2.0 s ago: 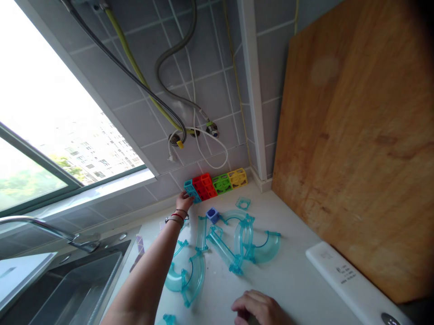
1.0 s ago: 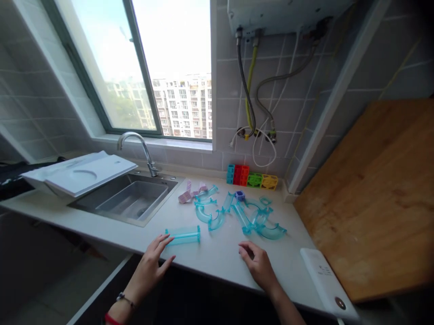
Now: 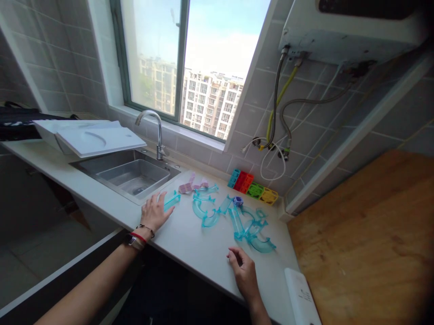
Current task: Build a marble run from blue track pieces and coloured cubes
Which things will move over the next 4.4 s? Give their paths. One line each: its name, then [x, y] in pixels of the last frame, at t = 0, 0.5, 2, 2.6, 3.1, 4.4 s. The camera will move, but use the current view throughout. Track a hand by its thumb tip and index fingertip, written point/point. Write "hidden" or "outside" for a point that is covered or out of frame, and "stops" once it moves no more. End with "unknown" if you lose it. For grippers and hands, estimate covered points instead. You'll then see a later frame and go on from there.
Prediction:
long straight blue track: [236, 219] [236, 219] [240, 203] [237, 205] [235, 205] [248, 240]
purple cube: [238, 201] [238, 201] [238, 201] [238, 201] [238, 201] [248, 194]
left hand: [172, 207]/[169, 194] [221, 219]/[223, 212] [236, 197]/[237, 202] [236, 200]/[237, 205] [241, 205]/[237, 202] [247, 248]/[256, 230]
right hand: [231, 252]/[228, 251] [230, 252]/[227, 250] [242, 205]/[246, 201] [236, 208]/[242, 204] [235, 209]/[239, 206] [249, 192]/[248, 194]

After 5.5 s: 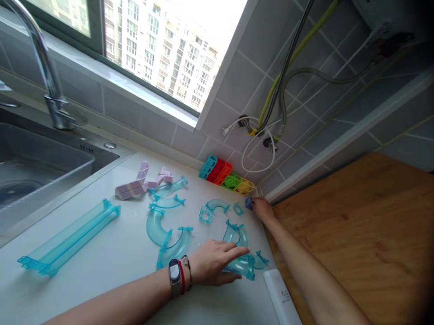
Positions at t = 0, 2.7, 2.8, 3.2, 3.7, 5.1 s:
long straight blue track: [237, 264] [238, 259] [238, 259] [239, 259] [235, 258] [108, 263]
purple cube: [250, 203] [249, 197] [249, 197] stops
left hand: [240, 281]/[249, 252] [241, 278]/[247, 247] [241, 278]/[247, 247] [241, 279]/[246, 246] [238, 277]/[244, 245] [129, 249]/[128, 223]
right hand: [253, 205]/[251, 204] [243, 205]/[245, 203] [243, 205]/[245, 203] [243, 203]/[245, 200] [251, 202]/[248, 199] [224, 296]/[214, 285]

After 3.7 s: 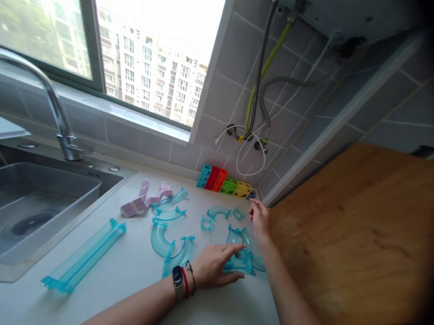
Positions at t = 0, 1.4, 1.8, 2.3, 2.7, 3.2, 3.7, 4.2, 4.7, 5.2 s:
long straight blue track: [86, 255] [86, 255] [91, 256] [97, 256] [107, 256] [105, 257] [106, 253] [104, 258] [107, 259] [114, 248]
long straight blue track: [237, 261] [118, 276] [128, 267] [123, 268] [122, 261] [124, 263] [125, 259] [125, 263] [126, 263] [125, 258]
left hand: [242, 280]/[244, 247] [136, 262]/[134, 238] [134, 252]/[134, 233] [90, 247]/[99, 234] [101, 255]/[105, 236] [78, 264]/[83, 246] [82, 266]/[92, 253] [82, 267]/[90, 255] [84, 263]/[94, 251] [115, 256]/[101, 255]
right hand: [250, 205]/[248, 202] [231, 301]/[220, 291] [230, 300]/[220, 291] [118, 288]/[138, 246] [108, 280]/[132, 238] [115, 301]/[125, 261] [111, 307]/[115, 269] [106, 311]/[121, 263] [108, 308]/[120, 265] [116, 305]/[118, 277]

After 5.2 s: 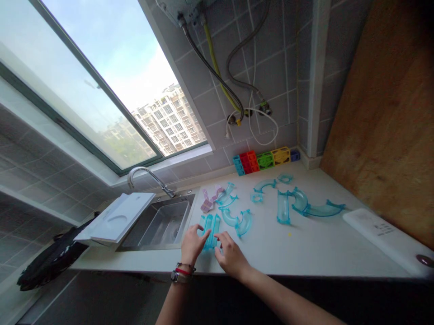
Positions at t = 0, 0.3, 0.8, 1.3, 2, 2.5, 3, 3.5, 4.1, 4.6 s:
long straight blue track: [214, 231] [206, 227] [206, 230] stops
wavy blue track: [283, 208] [283, 208] [283, 208] [283, 208] [283, 208] [282, 211] [283, 222] [287, 207] [282, 208] [280, 207]
left hand: [208, 230]/[203, 232] [200, 222]/[197, 224] [202, 223]/[201, 222] [247, 238]/[248, 229] [245, 240]/[246, 238] [242, 242]/[244, 241] [243, 243]/[241, 237] [243, 243]/[244, 241] [235, 227]/[235, 224] [232, 191]/[228, 188]
right hand: [218, 250]/[212, 238] [218, 249]/[212, 243] [217, 251]/[212, 251] unknown

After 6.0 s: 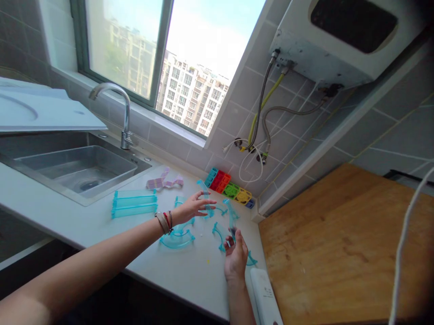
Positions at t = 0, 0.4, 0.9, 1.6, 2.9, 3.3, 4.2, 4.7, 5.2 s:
wavy blue track: [231, 219] [220, 203] [210, 208] [214, 203] [215, 198] [209, 199] [243, 223] [255, 232] [253, 231]
wavy blue track: [207, 195] [212, 199] [205, 203] [209, 205] [213, 200] [208, 200] [242, 223] [255, 232] [253, 230]
left hand: [212, 200]/[211, 195] [219, 211]/[218, 206] [212, 213]/[213, 209] [213, 214]/[213, 210] [211, 213]/[213, 207] [212, 215]/[215, 208] [209, 207]/[209, 210] stops
right hand: [238, 232]/[234, 228] [227, 212]/[228, 208] [215, 222]/[217, 216] [214, 219]/[214, 216] [210, 220]/[215, 206] [208, 218]/[209, 209] unknown

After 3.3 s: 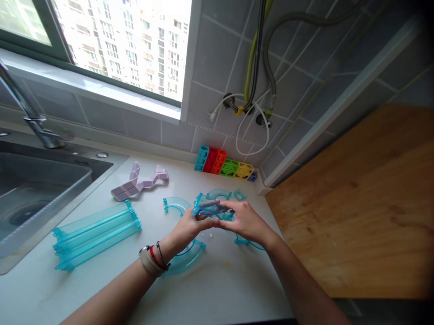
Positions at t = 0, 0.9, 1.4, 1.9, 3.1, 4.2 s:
wavy blue track: [214, 209] [258, 208] [267, 208] [267, 210] [259, 224] [259, 224]
wavy blue track: [212, 208] [258, 208] [267, 208] [267, 210] [259, 224] [259, 224]
small blue square ring: [239, 195] [239, 195] [239, 195] [239, 195] hidden [249, 199]
small blue square ring: hidden hidden hidden hidden [206, 207] [247, 198]
left hand: [220, 219]/[220, 203] [212, 207]/[212, 206] [213, 208]/[212, 209] [213, 207]/[211, 208] [178, 187]/[190, 197] [180, 187]/[191, 197]

